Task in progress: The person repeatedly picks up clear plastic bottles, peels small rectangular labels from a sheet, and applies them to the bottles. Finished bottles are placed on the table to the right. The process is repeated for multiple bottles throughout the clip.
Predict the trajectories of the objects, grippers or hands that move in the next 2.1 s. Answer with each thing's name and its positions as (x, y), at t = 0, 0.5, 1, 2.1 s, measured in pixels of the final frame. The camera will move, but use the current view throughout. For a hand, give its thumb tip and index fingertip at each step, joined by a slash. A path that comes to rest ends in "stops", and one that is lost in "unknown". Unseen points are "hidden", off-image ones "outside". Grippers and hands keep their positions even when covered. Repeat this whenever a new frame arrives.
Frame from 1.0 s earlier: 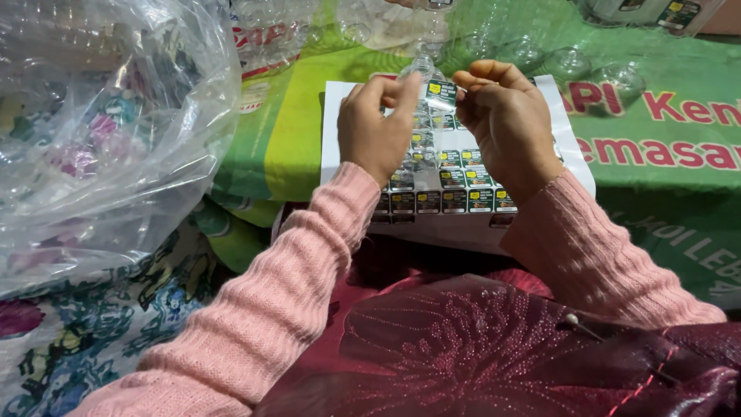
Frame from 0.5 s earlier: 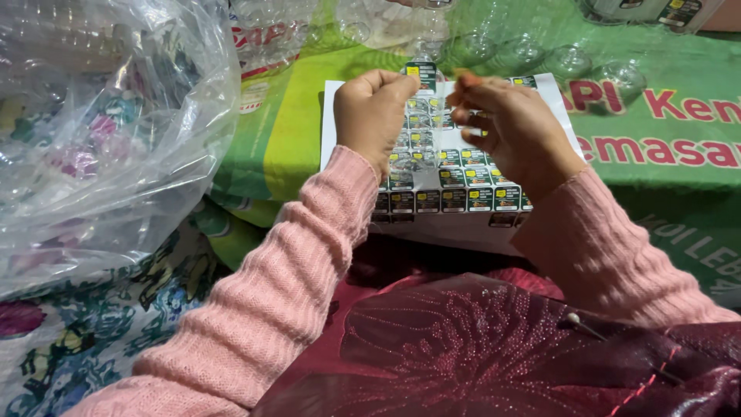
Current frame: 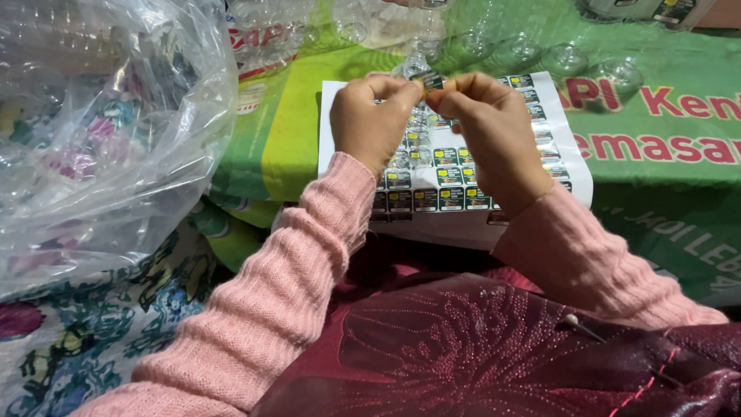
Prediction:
small black and yellow label: (428, 81) (428, 86) (422, 87) (438, 106)
left hand: (415, 89)/(408, 90) (415, 80)/(413, 64) (411, 85)/(413, 70) (410, 87)/(408, 55)
right hand: (441, 96)/(441, 93) (430, 87)/(446, 95) (428, 95)/(444, 97) (434, 106)/(446, 108)

